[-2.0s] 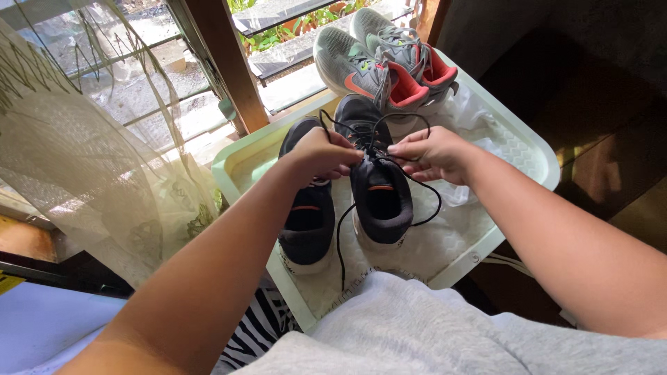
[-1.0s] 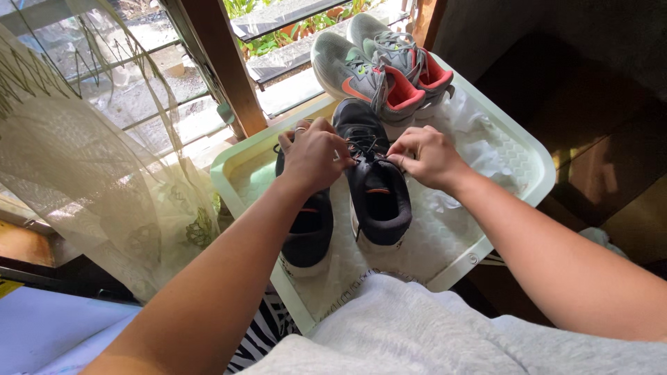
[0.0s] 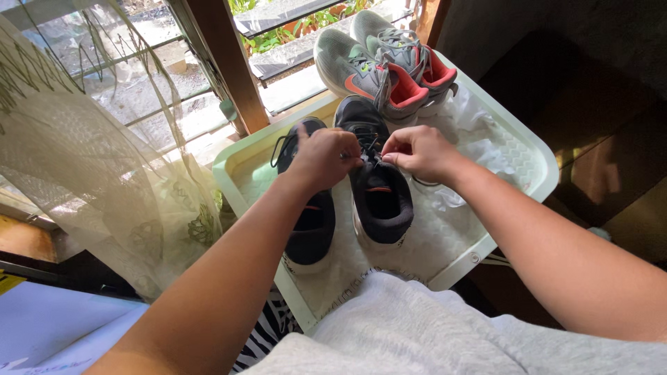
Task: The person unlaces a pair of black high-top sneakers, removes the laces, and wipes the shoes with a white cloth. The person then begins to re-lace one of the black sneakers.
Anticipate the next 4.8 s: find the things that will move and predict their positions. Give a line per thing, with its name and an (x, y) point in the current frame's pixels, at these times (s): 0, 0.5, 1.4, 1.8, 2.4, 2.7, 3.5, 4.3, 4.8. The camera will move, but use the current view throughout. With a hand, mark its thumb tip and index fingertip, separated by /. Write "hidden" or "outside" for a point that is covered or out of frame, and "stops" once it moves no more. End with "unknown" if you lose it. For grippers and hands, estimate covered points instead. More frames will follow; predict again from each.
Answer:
black shoelace: (372, 156) (373, 155) (377, 149) (376, 157) (372, 153) (381, 158) (385, 151) (375, 152) (372, 157)
left hand: (356, 165)/(354, 159) (347, 161)/(350, 157) (351, 163)/(348, 157) (359, 161)/(358, 156) (353, 159)/(349, 143) (363, 166)/(357, 169) (377, 140)/(365, 147) (359, 148)/(359, 139) (361, 151)/(360, 151)
right hand: (386, 160)/(385, 156) (392, 154)/(387, 158) (412, 159)/(402, 160) (393, 165)/(392, 163) (384, 157)/(383, 140) (401, 157)/(398, 163) (385, 132)/(384, 142) (388, 152)/(396, 142) (381, 154)/(385, 157)

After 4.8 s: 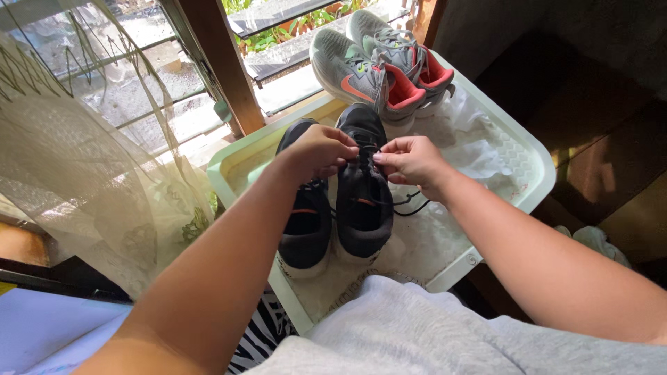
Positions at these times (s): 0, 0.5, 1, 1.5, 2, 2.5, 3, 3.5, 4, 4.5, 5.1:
black sneaker: (363, 185) (362, 183) (359, 181) (357, 185) (357, 185) (357, 185) (358, 195) (360, 206) (364, 205) (364, 205) (359, 195)
black shoelace: (367, 158) (368, 149) (360, 147) (352, 151) (353, 155) (351, 149) (363, 165) (358, 175) (357, 172) (369, 170) (371, 163)
left hand: (356, 153)/(355, 152) (352, 136)/(350, 141) (334, 132)/(335, 136) (291, 115)/(297, 127) (326, 145)/(324, 135) (290, 140)/(285, 140) (333, 168)/(344, 160) (337, 180)/(335, 175) (305, 150)/(305, 145) (340, 184)/(337, 181) (338, 155)/(336, 156)
right hand: (376, 156)/(380, 159) (387, 136)/(385, 137) (390, 132)/(390, 126) (396, 143)/(400, 139) (391, 146)/(382, 139) (439, 117)/(437, 120) (399, 151)/(390, 137) (378, 185)/(373, 176) (377, 143)/(385, 155) (372, 134)/(375, 142) (388, 149)/(392, 156)

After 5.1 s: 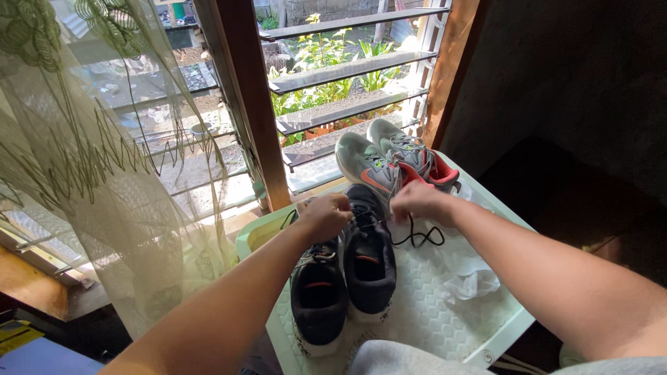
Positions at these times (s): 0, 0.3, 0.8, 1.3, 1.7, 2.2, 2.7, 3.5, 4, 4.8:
black sneaker: (368, 252) (380, 244) (372, 247) (375, 245) (376, 245) (373, 248) (370, 256) stops
black shoelace: (379, 223) (382, 215) (369, 213) (364, 213) (364, 215) (364, 224) (362, 228) (403, 232) (404, 238) (413, 252)
left hand: (351, 214)/(349, 215) (351, 197)/(360, 205) (357, 199)/(363, 204) (344, 202)/(356, 206) (341, 202)/(348, 208) (353, 223)/(350, 220) (355, 226)/(341, 214) (385, 226)/(365, 220) (385, 232)/(370, 224) (370, 219)/(364, 215)
right hand: (395, 212)/(399, 218) (394, 182)/(401, 194) (372, 206)/(373, 207) (365, 219)/(366, 219) (363, 219)/(365, 220) (363, 224)/(365, 226) (358, 229)/(359, 232) (403, 187)/(396, 187) (399, 199)/(392, 199) (419, 210)/(434, 234)

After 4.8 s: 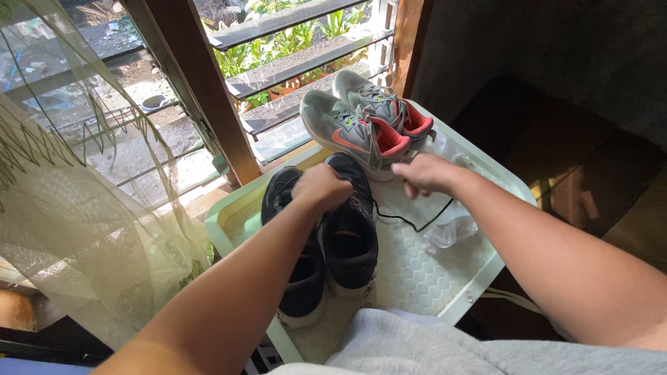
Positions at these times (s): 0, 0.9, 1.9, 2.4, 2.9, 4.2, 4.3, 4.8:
black sneaker: (349, 225) (347, 223) (356, 214) (361, 219) (363, 216) (358, 219) stops
black shoelace: (390, 216) (357, 204) (359, 185) (365, 188) (366, 187) (354, 187) (356, 187) (351, 186)
left hand: (342, 189)/(336, 184) (330, 192)/(326, 188) (340, 175)/(339, 178) (341, 184)/(341, 179) (349, 174)/(342, 176) (327, 166)/(330, 172) (328, 175)/(324, 178) (330, 162)/(323, 174)
right hand: (392, 172)/(409, 194) (351, 191)/(354, 194) (360, 164)/(360, 162) (373, 178)/(378, 177) (371, 168)/(369, 166) (375, 189)/(370, 178) (382, 187)/(386, 178) (378, 169)/(379, 176)

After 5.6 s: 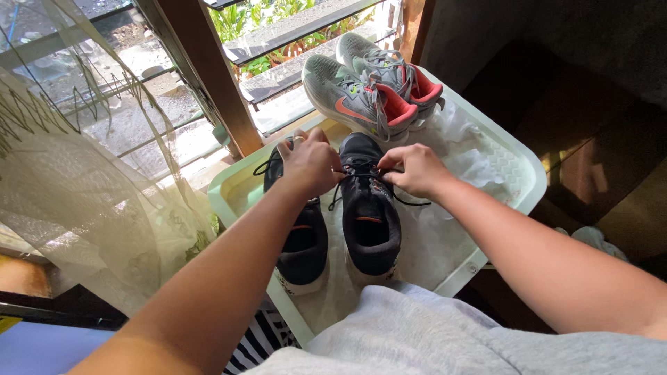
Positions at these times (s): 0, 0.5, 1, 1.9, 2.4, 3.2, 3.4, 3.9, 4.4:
black sneaker: (368, 206) (368, 206) (368, 207) (359, 196) stops
black shoelace: (362, 174) (362, 168) (360, 173) (361, 164) (359, 165) (354, 162) (354, 156) (361, 175) (363, 171)
left hand: (342, 182)/(342, 175) (301, 133)/(294, 127) (340, 181)/(342, 175) (342, 162)/(347, 157) (338, 164)/(339, 163) (338, 163)/(328, 164) (295, 156)/(292, 145) (348, 163)/(343, 165) (349, 147)/(346, 146)
right hand: (387, 175)/(384, 167) (422, 144)/(419, 135) (379, 173)/(384, 165) (369, 162)/(371, 156) (374, 165)/(372, 163) (363, 162)/(362, 151) (392, 166)/(396, 163) (369, 159)/(367, 165) (360, 150)/(360, 144)

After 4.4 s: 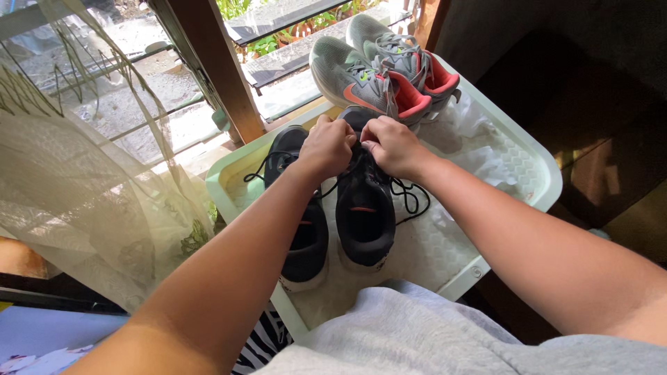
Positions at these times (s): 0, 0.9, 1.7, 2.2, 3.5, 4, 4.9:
black shoelace: (367, 167) (406, 128) (374, 146) (386, 87) (414, 121) (414, 115) (418, 114)
left hand: (353, 141)/(350, 139) (377, 181)/(360, 142) (402, 71)/(398, 79) (358, 145)/(354, 143) (373, 171)/(350, 140) (381, 166)/(354, 143) (383, 163)/(359, 147)
right hand: (365, 144)/(365, 139) (454, 55)/(453, 70) (380, 149)/(383, 140) (423, 14)/(421, 11) (422, 126)/(425, 131) (379, 155)/(378, 150) (392, 153)/(391, 150)

